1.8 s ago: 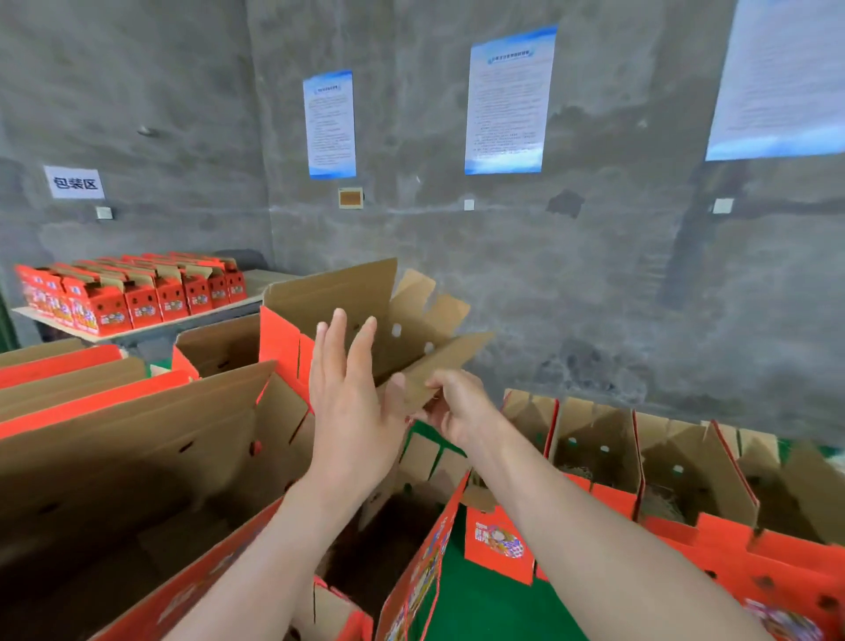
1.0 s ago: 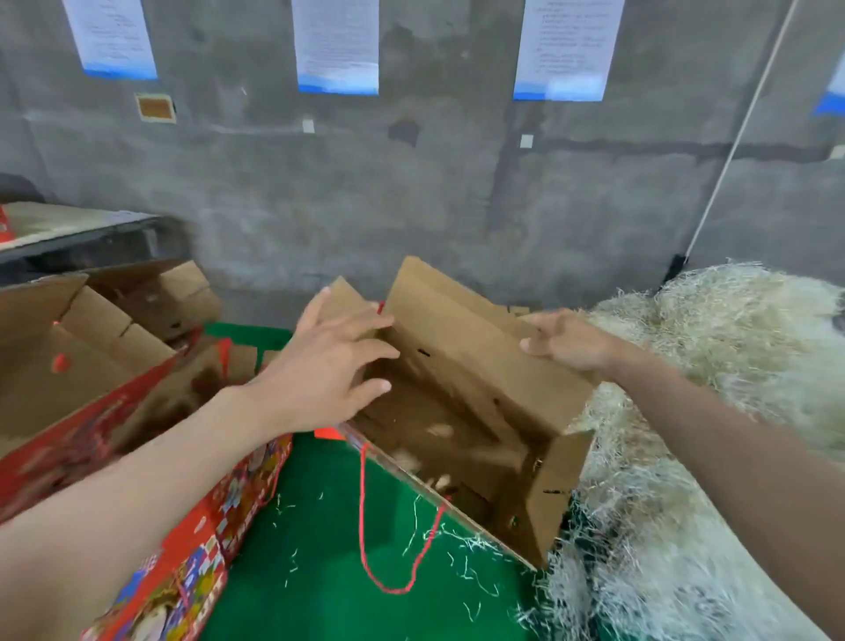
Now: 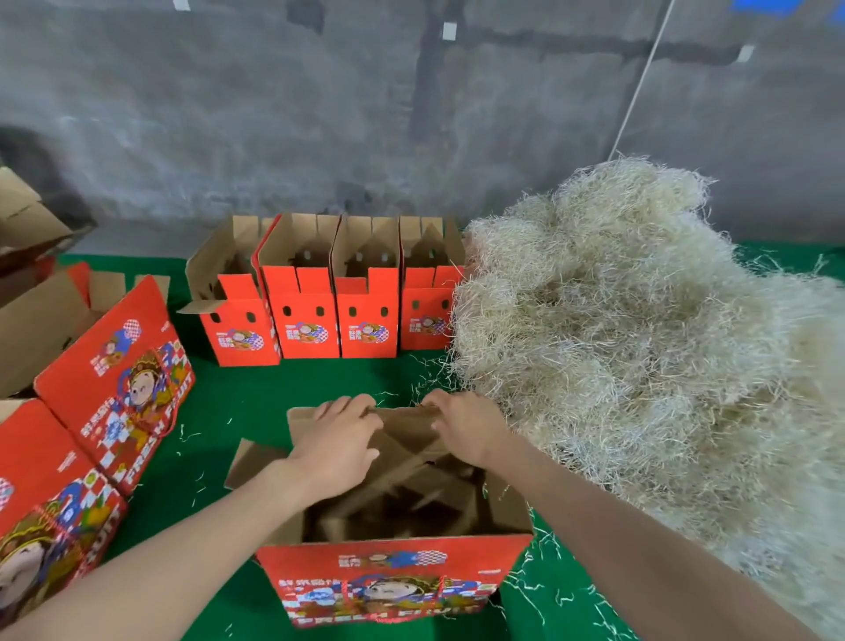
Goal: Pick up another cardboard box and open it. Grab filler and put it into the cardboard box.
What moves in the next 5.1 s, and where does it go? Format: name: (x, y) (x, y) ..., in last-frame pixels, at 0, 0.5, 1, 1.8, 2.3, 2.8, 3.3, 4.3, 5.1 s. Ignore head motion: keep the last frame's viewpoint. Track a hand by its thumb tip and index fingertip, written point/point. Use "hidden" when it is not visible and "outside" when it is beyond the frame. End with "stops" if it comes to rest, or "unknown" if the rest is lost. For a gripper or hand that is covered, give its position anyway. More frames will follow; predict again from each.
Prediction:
clump of shredded paper filler: hidden hidden hidden (594, 278) (617, 241) (606, 260) (535, 246) (574, 273) (567, 261)
left hand: (381, 443)/(385, 413) (492, 406)/(497, 386) (656, 361)/(636, 302) (576, 251)/(562, 255) (658, 254)/(615, 279) (623, 245)/(621, 273) (542, 235)/(542, 241) (561, 284)/(584, 229) (540, 286)/(538, 266)
right hand: (434, 415)/(427, 403) (562, 379)/(553, 354) (719, 346)/(722, 298) (609, 368)/(617, 330) (630, 283)/(635, 241) (616, 320)/(633, 247) (721, 342)/(707, 303) (638, 283)/(637, 286) (675, 296)/(668, 296)

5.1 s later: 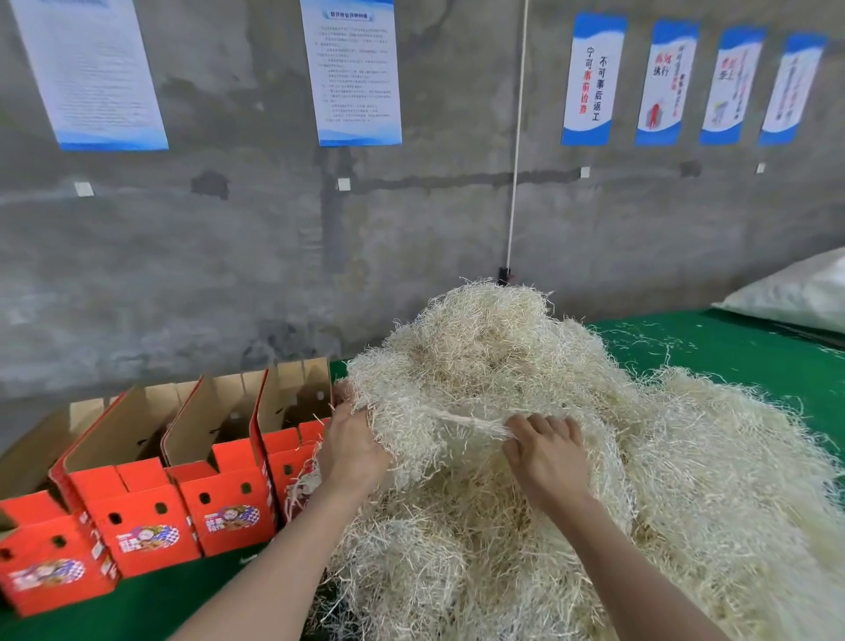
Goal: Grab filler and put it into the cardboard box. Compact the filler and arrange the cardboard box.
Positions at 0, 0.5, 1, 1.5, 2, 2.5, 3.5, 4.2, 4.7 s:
clump of shredded paper filler: (393, 416) (355, 413) (342, 373) (217, 412) outside outside outside outside outside
left hand: (366, 454)/(365, 427) (319, 432)/(321, 423) (343, 399)/(354, 387) (198, 424)/(222, 420) outside outside outside outside outside
right hand: (512, 435)/(511, 433) (542, 467)/(546, 432) (415, 459)/(404, 425) (395, 443)/(372, 423) outside/(129, 583) outside outside outside outside

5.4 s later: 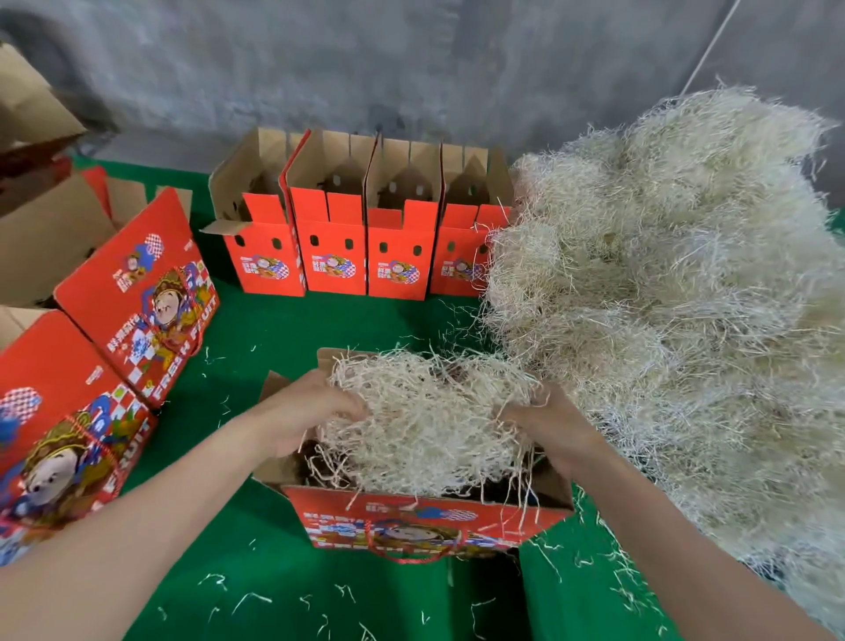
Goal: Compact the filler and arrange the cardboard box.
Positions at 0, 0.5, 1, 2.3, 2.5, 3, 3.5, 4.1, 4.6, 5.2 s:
clump of shredded paper filler: (422, 423) (435, 423) (421, 414) (422, 408) (415, 410) (421, 413) (401, 432) (413, 427) (403, 441) (413, 480)
left hand: (372, 417)/(343, 369) (427, 465)/(422, 409) (384, 423)/(380, 395) (398, 442)/(388, 422) (387, 443)/(395, 405) (350, 445)/(352, 383) (407, 419)/(386, 385) (373, 436)/(353, 377) (325, 436)/(332, 401) (370, 465)/(364, 458)
right hand: (489, 413)/(513, 378) (453, 397)/(459, 388) (490, 422)/(489, 369) (481, 463)/(454, 417) (459, 433)/(462, 417) (517, 428)/(546, 366) (420, 426)/(439, 406) (468, 405)/(469, 355) (523, 435)/(508, 422) (480, 459)/(479, 465)

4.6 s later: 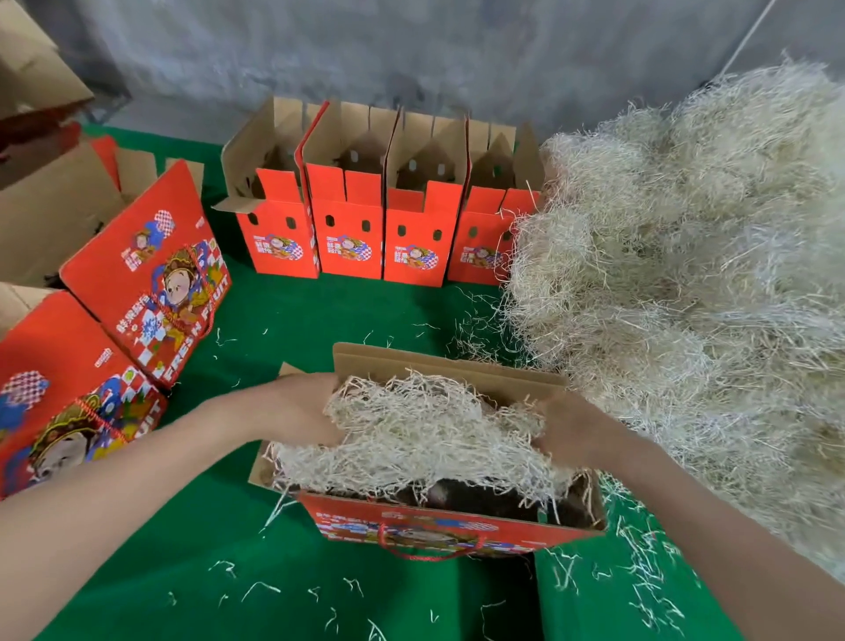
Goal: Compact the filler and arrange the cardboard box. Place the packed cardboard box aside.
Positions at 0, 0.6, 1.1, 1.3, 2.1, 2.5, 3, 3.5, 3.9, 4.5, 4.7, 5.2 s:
red cardboard fruit box: (433, 469) (433, 469) (433, 469) (433, 469) (433, 469) (433, 469) (433, 469) (433, 469) (433, 469) (433, 469) (427, 465) (379, 401)
clump of shredded paper filler: (420, 443) (429, 449) (428, 445) (419, 447) (422, 446) (427, 438) (407, 440) (406, 441) (414, 452) (402, 440) stops
left hand: (339, 434)/(347, 397) (383, 461)/(377, 451) (381, 483)/(379, 478) (342, 495)/(341, 482) (357, 492)/(377, 498) (367, 507)/(364, 507) (379, 477)/(389, 477) (361, 479)/(367, 471) (357, 499)/(370, 481) (399, 435)/(380, 448) (372, 410)/(350, 432) (342, 382)/(268, 325)
right hand: (547, 443)/(530, 426) (497, 462)/(495, 466) (454, 491)/(441, 485) (485, 498)/(464, 499) (525, 513)/(514, 496) (416, 423)/(422, 451) (442, 488)/(398, 484) (456, 521)/(431, 518) (488, 496)/(482, 481) (458, 413)/(449, 409) (508, 384)/(506, 362) (435, 381)/(444, 382)

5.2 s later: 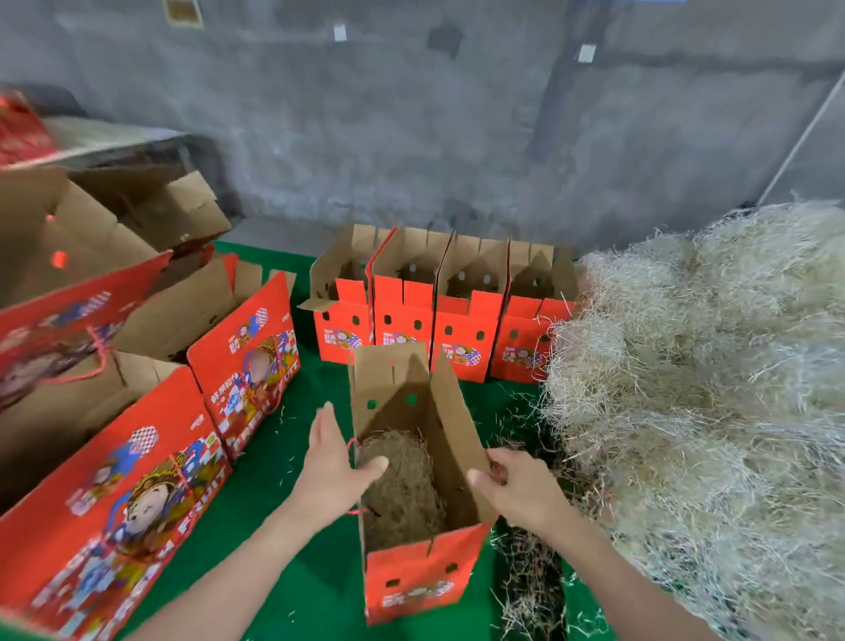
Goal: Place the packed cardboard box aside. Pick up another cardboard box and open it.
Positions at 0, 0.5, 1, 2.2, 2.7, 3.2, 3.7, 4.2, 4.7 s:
red cardboard fruit box: (416, 486) (415, 473) (485, 317) (548, 234) (540, 233) stops
clump of shredded paper filler: (400, 489) (401, 478) (478, 279) hidden hidden hidden hidden hidden hidden
red cardboard fruit box: (63, 284) (63, 284) (63, 284) (63, 284) (63, 284) (63, 284) outside (7, 261) (249, 273)
left hand: (385, 457)/(330, 402) (370, 515)/(370, 441) (426, 353)/(432, 290) (532, 239)/(525, 211) (451, 214)/(455, 206) outside outside outside/(5, 13) (191, 290)/(152, 320)
right hand: (467, 466)/(476, 469) (464, 502)/(467, 459) (538, 373)/(547, 327) (553, 256)/(568, 221) (519, 213)/(515, 210) (171, 311)/(174, 308) outside/(43, 252) (229, 207)/(207, 195) (325, 236)/(275, 196)

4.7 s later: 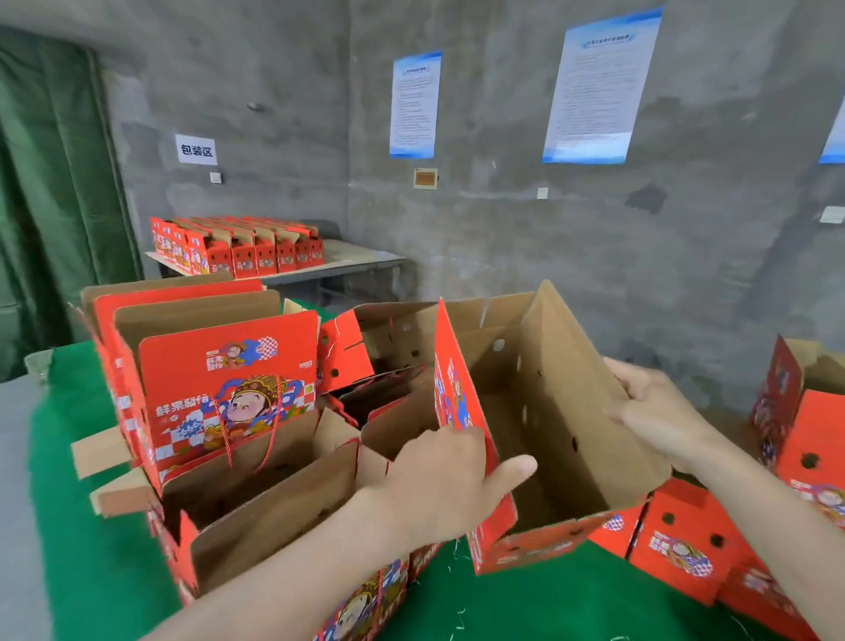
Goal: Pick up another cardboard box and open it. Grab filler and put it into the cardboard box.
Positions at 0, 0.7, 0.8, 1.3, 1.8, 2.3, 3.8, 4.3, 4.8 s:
red cardboard fruit box: (535, 434) outside outside outside outside outside hidden hidden hidden
left hand: (528, 460)/(470, 468) (592, 571)/(609, 509) (611, 625)/(625, 551) outside/(690, 633) outside outside outside unknown
right hand: (612, 414)/(571, 368) outside/(710, 623) outside outside outside outside outside outside outside

